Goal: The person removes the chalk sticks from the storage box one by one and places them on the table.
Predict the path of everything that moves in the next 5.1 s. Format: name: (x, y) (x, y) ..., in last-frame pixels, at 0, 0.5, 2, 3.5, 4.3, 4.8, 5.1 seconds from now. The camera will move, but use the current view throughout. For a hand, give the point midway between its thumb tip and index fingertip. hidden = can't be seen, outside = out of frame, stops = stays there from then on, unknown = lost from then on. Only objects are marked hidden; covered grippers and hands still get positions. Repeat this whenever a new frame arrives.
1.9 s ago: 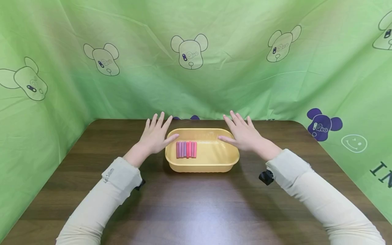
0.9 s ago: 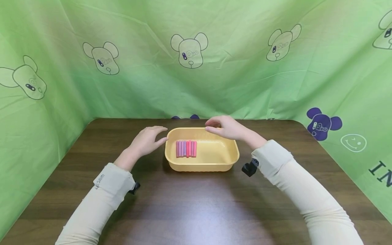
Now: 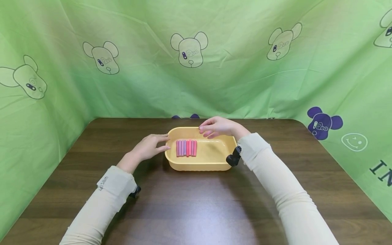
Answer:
pink chalk stick: (195, 148) (195, 148) (195, 148) (196, 149) (200, 139) (210, 135) (219, 135)
right hand: (211, 129) (208, 133) (207, 147) (207, 148) (211, 140) (221, 136) (230, 136)

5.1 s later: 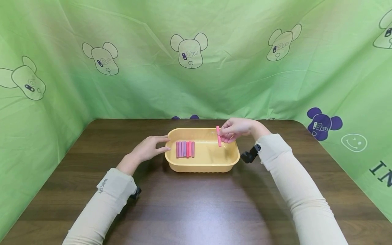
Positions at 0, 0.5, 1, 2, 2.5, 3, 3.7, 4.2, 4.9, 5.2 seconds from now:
pink chalk stick: (219, 136) (233, 137) (244, 141) (240, 153) (240, 155) (240, 158) (240, 158) hidden hidden hidden
right hand: (230, 137) (244, 138) (255, 142) (251, 154) (251, 154) (251, 148) (234, 134) (218, 136) (210, 140) (208, 143)

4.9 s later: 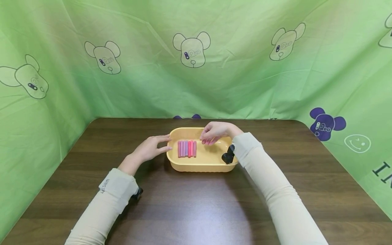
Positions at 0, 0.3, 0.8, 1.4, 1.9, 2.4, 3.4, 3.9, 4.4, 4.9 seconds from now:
mauve chalk stick: (195, 149) (195, 149) (195, 149) (195, 149) (196, 149) (198, 145) (205, 140) (211, 139) (219, 140) (233, 138)
right hand: (212, 140) (210, 143) (207, 147) (206, 148) (206, 149) (209, 145) (216, 139) (222, 139) (230, 139) (244, 139)

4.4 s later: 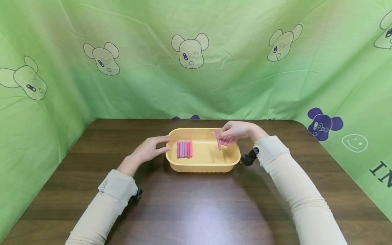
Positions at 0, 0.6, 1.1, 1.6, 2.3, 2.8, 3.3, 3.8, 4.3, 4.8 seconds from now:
mauve chalk stick: (218, 140) (231, 139) (242, 140) (245, 147) (243, 153) stops
right hand: (229, 140) (242, 140) (252, 141) (256, 149) (254, 154) (254, 155) (252, 149) (244, 138) (230, 135) (220, 135)

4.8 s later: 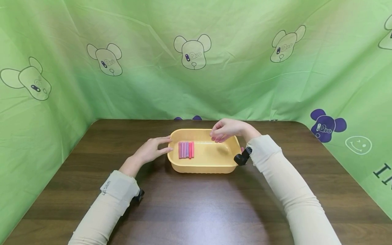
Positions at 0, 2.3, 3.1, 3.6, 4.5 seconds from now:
bright pink chalk stick: (193, 150) (193, 150) (194, 150) (195, 149) (204, 143)
right hand: (222, 136) (204, 149) (204, 149) (206, 148) (215, 142)

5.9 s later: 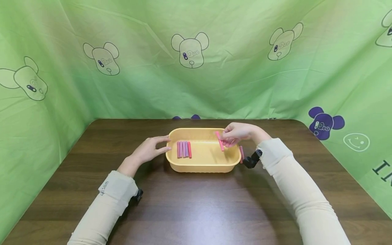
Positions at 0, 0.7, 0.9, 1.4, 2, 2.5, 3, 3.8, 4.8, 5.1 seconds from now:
bright pink chalk stick: (220, 141) (233, 140) (236, 140) (241, 144) (246, 150) (246, 153) (245, 154) (245, 158) (245, 158) hidden
right hand: (231, 141) (244, 141) (246, 142) (252, 145) (258, 150) (257, 153) (257, 154) (241, 139) (217, 136) (211, 137)

